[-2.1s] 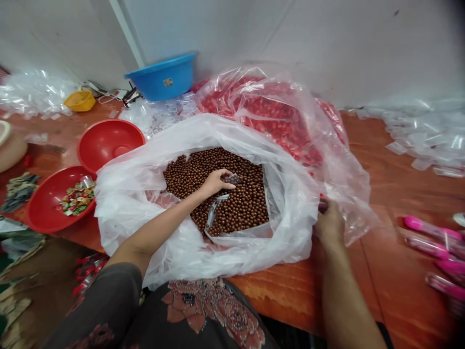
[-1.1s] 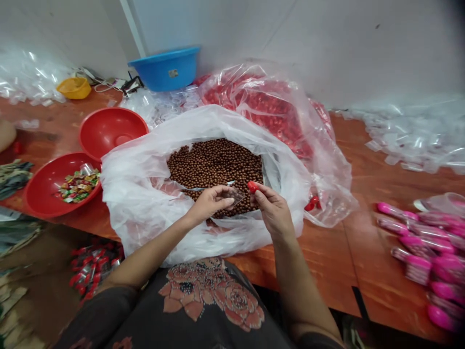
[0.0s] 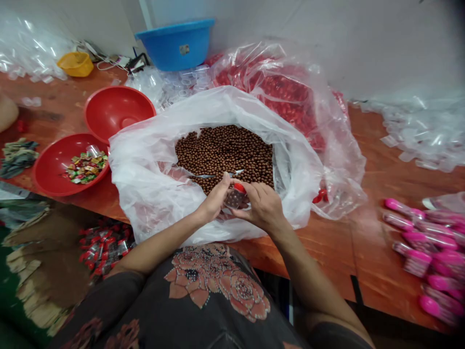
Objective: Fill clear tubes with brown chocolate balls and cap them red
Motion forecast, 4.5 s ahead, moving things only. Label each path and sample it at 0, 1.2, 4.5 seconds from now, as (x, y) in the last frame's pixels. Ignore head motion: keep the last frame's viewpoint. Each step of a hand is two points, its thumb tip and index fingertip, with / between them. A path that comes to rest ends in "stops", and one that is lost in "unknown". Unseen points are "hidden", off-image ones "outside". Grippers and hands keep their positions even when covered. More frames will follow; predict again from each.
small clear plastic tube: (235, 199) (223, 204) hidden
red plastic cap: (239, 187) (224, 192) hidden
left hand: (231, 173)/(244, 185) (223, 178)/(232, 188) (203, 169)/(204, 160)
right hand: (232, 206)/(238, 184) (216, 212)/(221, 183) (338, 182)/(340, 180)

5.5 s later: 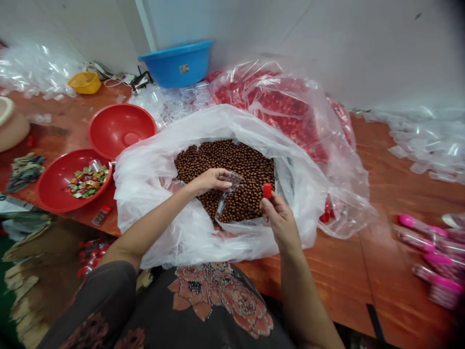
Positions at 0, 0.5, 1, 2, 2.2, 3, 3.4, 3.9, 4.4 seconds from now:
small clear plastic tube: (232, 179) (232, 199) (233, 211) (234, 214) (234, 214) (234, 216) (233, 225) (227, 225) (223, 225)
red plastic cap: (267, 191) (258, 196) (243, 205) (240, 205) (242, 206) (243, 210) (238, 213) (235, 214) (224, 213)
left hand: (233, 187)/(235, 179) (234, 208)/(234, 196) (233, 218)/(238, 205) (233, 217)/(236, 205) (234, 220)/(238, 207) (236, 224)/(242, 211) (236, 202)/(243, 206) (229, 202)/(238, 199) (224, 200)/(233, 200)
right hand: (263, 199)/(261, 192) (256, 200)/(257, 184) (249, 203)/(240, 197) (228, 221)/(235, 198) (245, 213)/(238, 201) (242, 220)/(237, 201) (227, 230)/(234, 207) (248, 216)/(248, 207) (215, 233)/(223, 206)

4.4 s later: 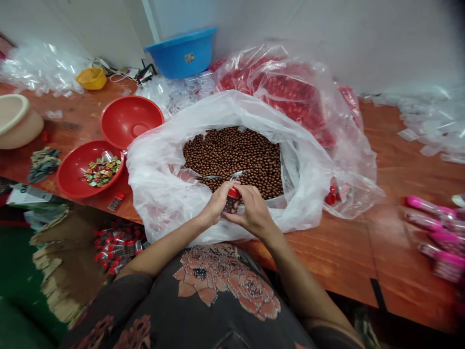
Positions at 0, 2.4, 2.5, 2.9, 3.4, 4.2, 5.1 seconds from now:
small clear plastic tube: hidden (241, 161) (244, 159) (246, 160) (244, 164) (241, 182) (237, 201)
red plastic cap: hidden hidden hidden (350, 191) (280, 173) (249, 178) (240, 192)
left hand: (232, 181)/(241, 182) (243, 165)/(245, 160) (248, 164)/(249, 159) (247, 166)/(250, 158) (246, 169)/(248, 163) (242, 189)/(245, 177) (240, 180)/(249, 180)

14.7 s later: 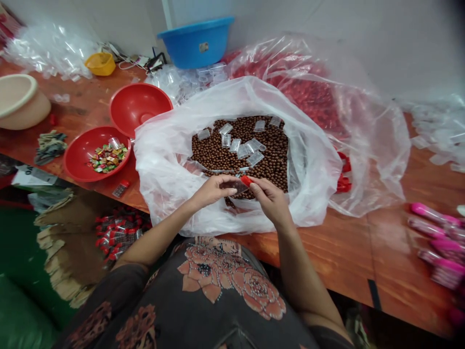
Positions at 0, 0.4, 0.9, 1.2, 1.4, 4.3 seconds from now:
small clear plastic tube: (235, 186) (232, 186) (229, 190) (227, 193) (225, 195) hidden
red plastic cap: (246, 180) (238, 179) (233, 183) (229, 185) (227, 187) hidden
right hand: (252, 185)/(244, 178) (234, 200)/(242, 175) unknown

